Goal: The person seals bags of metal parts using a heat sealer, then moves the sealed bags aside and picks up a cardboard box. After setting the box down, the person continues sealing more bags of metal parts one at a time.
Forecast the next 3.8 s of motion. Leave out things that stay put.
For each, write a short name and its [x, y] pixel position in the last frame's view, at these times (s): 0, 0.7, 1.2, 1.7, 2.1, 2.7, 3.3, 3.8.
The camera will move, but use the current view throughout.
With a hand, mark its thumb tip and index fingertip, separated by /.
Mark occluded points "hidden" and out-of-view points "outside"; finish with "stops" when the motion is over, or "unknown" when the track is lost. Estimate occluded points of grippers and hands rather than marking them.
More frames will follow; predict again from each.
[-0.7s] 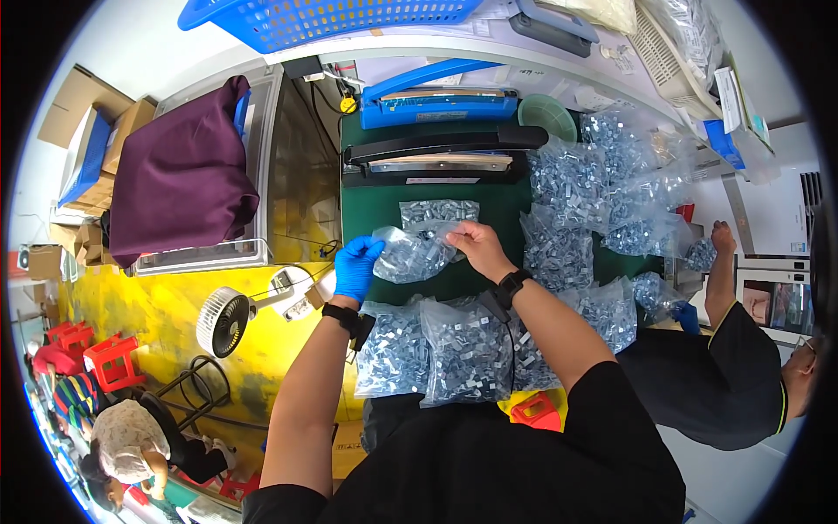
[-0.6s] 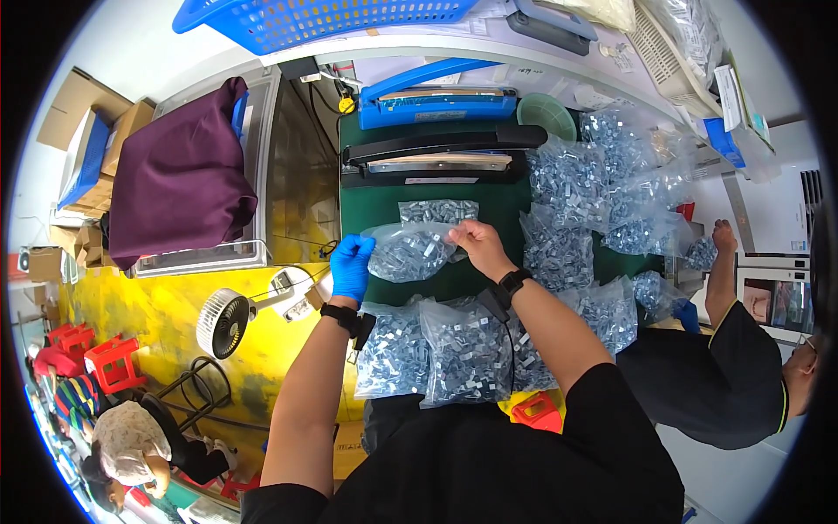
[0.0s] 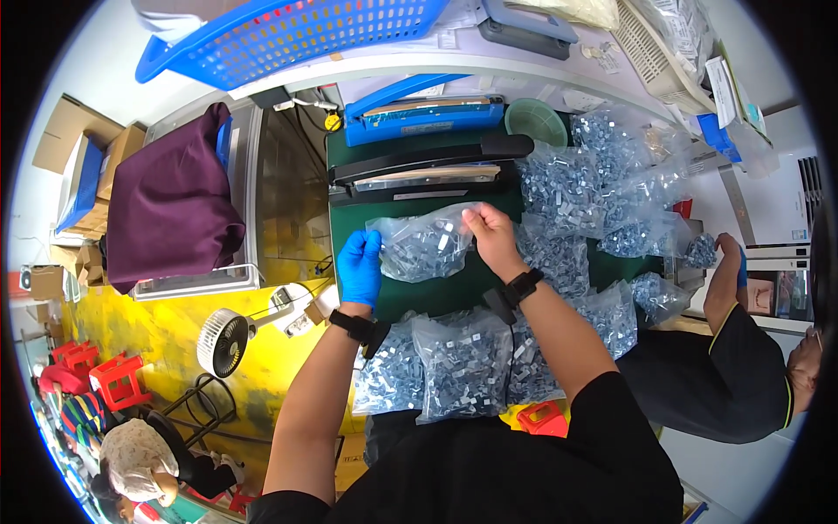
small clear bag of metal parts: [422, 246] [425, 229] [424, 228] [420, 225] [420, 220] stops
left hand: [378, 236]/[382, 244] [380, 208]/[384, 220] [377, 206]/[382, 219] [377, 191]/[380, 202] [372, 182]/[378, 189] [370, 191]/[376, 197] [368, 187]/[373, 190] [366, 184]/[370, 187]
right hand: [465, 212]/[462, 220] [461, 202]/[460, 216] [458, 196]/[456, 210] [454, 183]/[454, 197] [456, 177]/[453, 190] stops

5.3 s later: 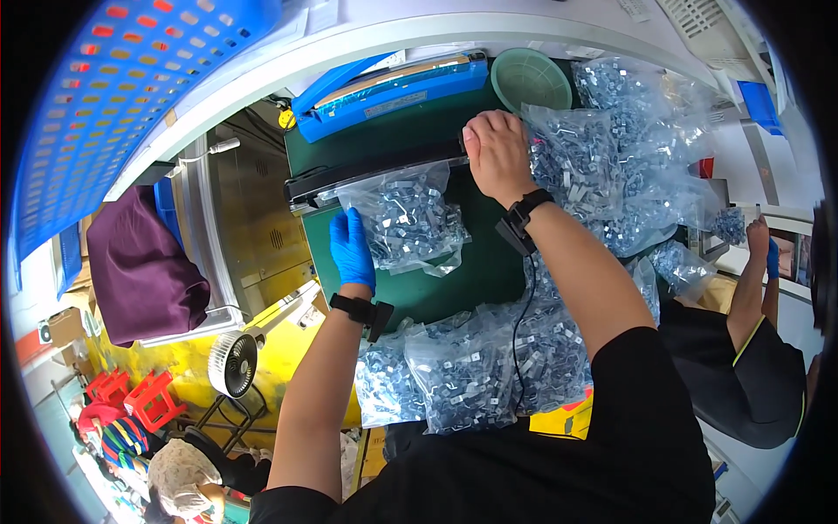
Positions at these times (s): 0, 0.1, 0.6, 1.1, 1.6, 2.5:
black heat sealer lever: [399, 160] [400, 160] [399, 158] [399, 156] [397, 154] [405, 140]
left hand: [358, 213]/[355, 211] [377, 217]/[363, 210] [405, 223]/[378, 211] stops
right hand: [471, 131]/[474, 130] [469, 132]/[474, 131] [469, 130]/[473, 127] [467, 129]/[473, 126] [480, 140]/[478, 116] [447, 163]/[450, 159]

